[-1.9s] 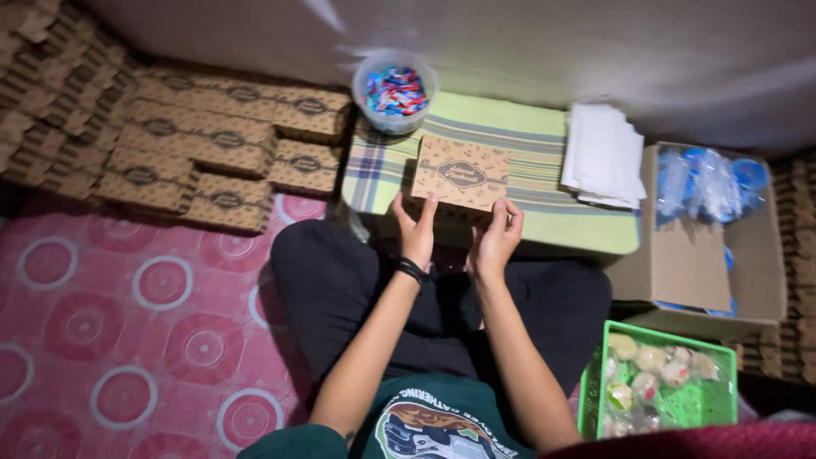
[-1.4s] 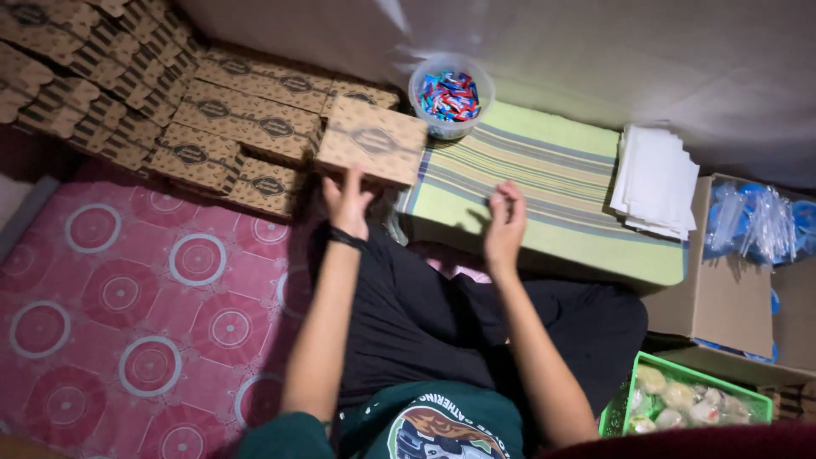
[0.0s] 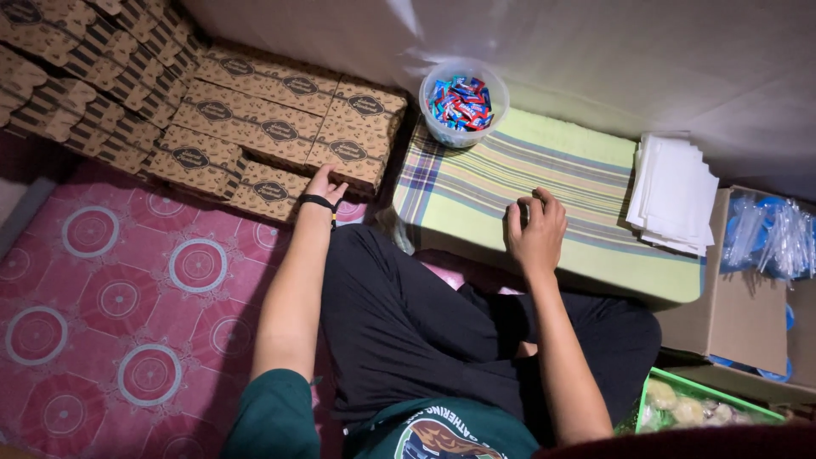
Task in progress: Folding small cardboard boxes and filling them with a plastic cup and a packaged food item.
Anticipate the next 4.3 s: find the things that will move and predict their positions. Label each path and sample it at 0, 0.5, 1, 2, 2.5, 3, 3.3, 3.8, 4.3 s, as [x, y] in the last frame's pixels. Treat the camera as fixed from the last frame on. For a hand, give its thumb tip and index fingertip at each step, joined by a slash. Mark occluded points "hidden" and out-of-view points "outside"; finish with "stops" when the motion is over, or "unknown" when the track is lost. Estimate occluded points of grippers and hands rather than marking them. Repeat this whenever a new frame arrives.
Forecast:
left hand: [334, 161]/[328, 169] [331, 162]/[319, 173] [331, 133]/[299, 129] [498, 202]/[498, 190] [492, 197]/[494, 186] [494, 196]/[495, 182] [493, 195]/[494, 182] [496, 197]/[495, 185] [495, 203]/[495, 192]
right hand: [510, 205]/[520, 203] [512, 205]/[521, 203] [514, 204]/[521, 203] [519, 200]/[520, 199] outside outside outside outside outside

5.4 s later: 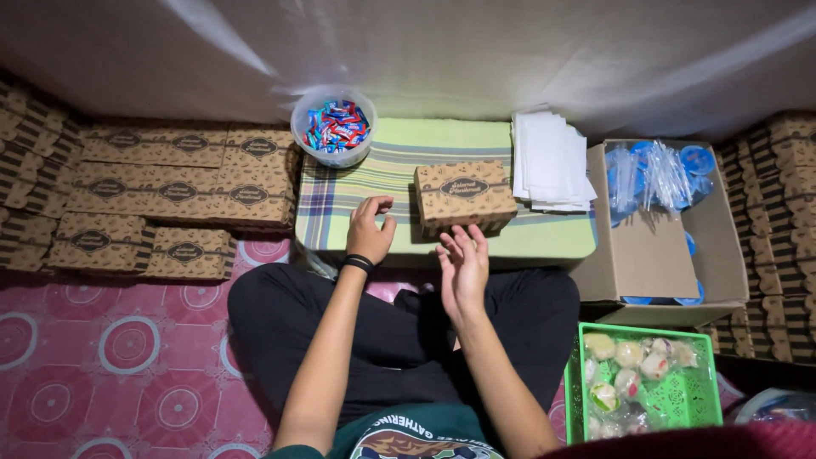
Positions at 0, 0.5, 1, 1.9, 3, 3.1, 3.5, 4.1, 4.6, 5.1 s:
white paper napkin: hidden hidden hidden [561, 161] [559, 160] [561, 160] [561, 151] [559, 157] [556, 176] [455, 209]
left hand: [390, 219]/[393, 204] [396, 214]/[394, 200] [421, 167]/[419, 144] [409, 170]/[394, 151] [399, 189]/[384, 179] [398, 192]/[384, 181] [394, 193]/[384, 181] [397, 194]/[385, 181] [394, 207]/[384, 193] [447, 229]/[452, 216]
right hand: [458, 234]/[471, 224] [474, 183]/[480, 159] [497, 175]/[510, 162] [484, 177]/[480, 161] [535, 184]/[546, 179] [543, 181]/[547, 178] [561, 177]/[563, 173] [557, 174]/[566, 180] [563, 196]/[563, 195] [491, 232]/[482, 224]

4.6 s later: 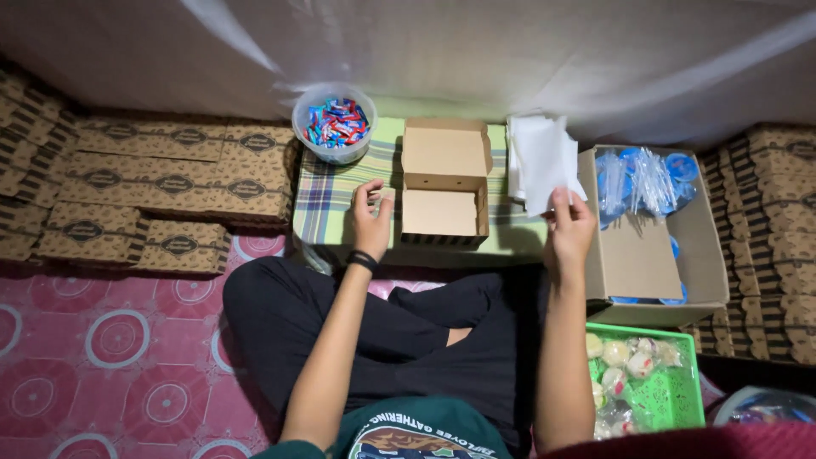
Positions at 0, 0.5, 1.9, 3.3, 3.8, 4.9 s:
white paper napkin: [551, 167] [453, 196] [445, 208] [438, 186] [406, 199] [423, 187]
left hand: [391, 197]/[382, 183] [444, 217]/[449, 205] [426, 210]/[422, 209] [434, 209]/[411, 177] [417, 209]/[406, 191] [379, 193]/[411, 176]
right hand: [557, 188]/[557, 187] [487, 221]/[478, 213] [451, 226]/[454, 222] [469, 187]/[472, 176] [425, 228]/[431, 215] [473, 184]/[473, 181]

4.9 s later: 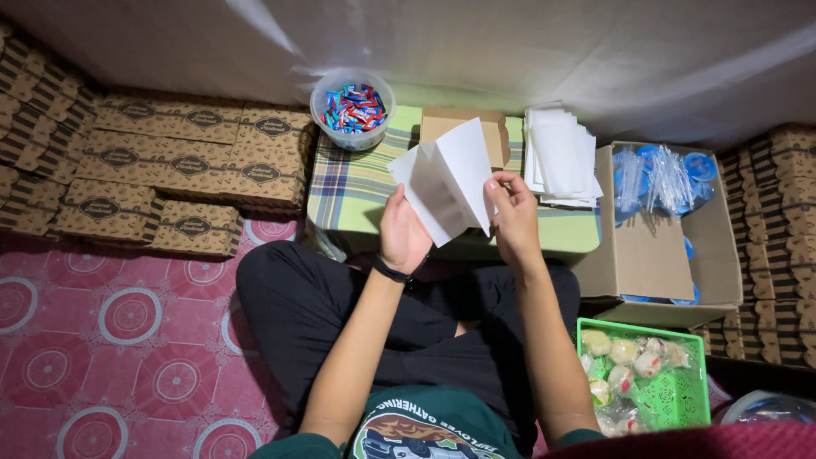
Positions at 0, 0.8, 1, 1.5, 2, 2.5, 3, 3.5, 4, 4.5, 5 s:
white paper napkin: [445, 180] [446, 193] [440, 194] [435, 197] [468, 181] [461, 182] [461, 189] [458, 187] [459, 199] [458, 193] [457, 189]
left hand: [399, 184]/[431, 169] [411, 188]/[428, 173] [419, 186]/[422, 175] [425, 172]/[419, 167] [387, 165]/[412, 171] [423, 174]/[419, 169] [427, 186]/[420, 180] [432, 186]/[419, 172] [432, 194]/[421, 179] [457, 214]/[451, 193] [493, 223]/[460, 207]
right hand: [493, 180]/[493, 177] [478, 189]/[485, 177] [464, 200]/[461, 188] [445, 255]/[458, 194] [492, 181]/[491, 175] [489, 176]/[490, 165] [487, 179]/[489, 169] [487, 183]/[486, 173] stops

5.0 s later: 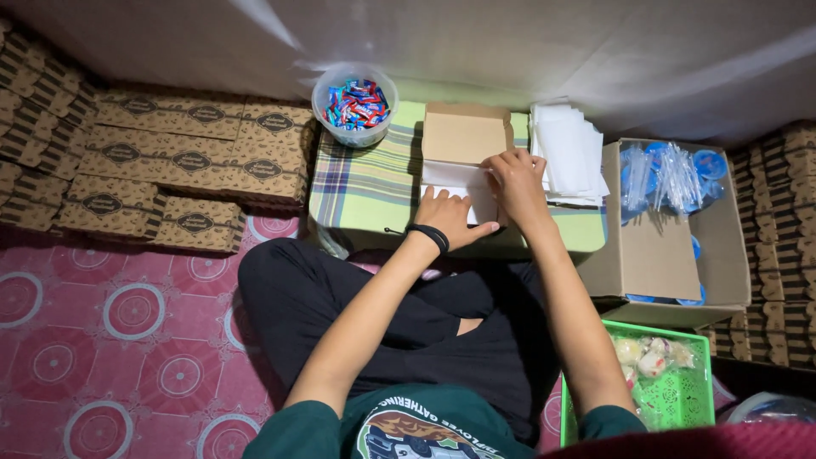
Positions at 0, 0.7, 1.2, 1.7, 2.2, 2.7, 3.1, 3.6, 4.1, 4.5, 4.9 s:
left hand: [496, 223]/[463, 208] [504, 237]/[487, 201] [499, 209]/[478, 172] [477, 211]/[466, 171] [427, 185]/[417, 175] [423, 182]/[421, 175] stops
right hand: [492, 180]/[484, 169] [517, 174]/[521, 171] [501, 192]/[502, 185] [490, 190]/[486, 165] [507, 196]/[517, 180] [461, 214]/[458, 191] [458, 219]/[456, 197] [461, 216]/[458, 191] [500, 186]/[512, 176] [513, 194]/[522, 181] [633, 217]/[640, 207]

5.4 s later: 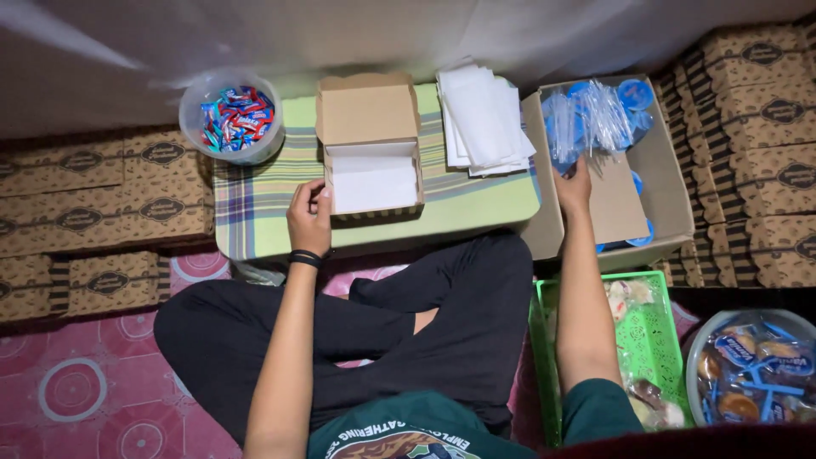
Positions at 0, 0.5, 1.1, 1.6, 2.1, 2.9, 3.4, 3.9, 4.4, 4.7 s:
clear plastic cup with blue lid: [566, 158] [586, 187] [471, 164] [396, 159] [368, 164] [352, 176] [348, 175] [346, 182] stops
right hand: [546, 166]/[577, 153] [568, 190]/[598, 188] [485, 160]/[476, 141] [400, 166]/[424, 135] [358, 176]/[387, 124] [346, 179]/[370, 160] [340, 188]/[362, 162] [380, 178]/[381, 153] [608, 160]/[607, 151] [608, 173]/[618, 159]

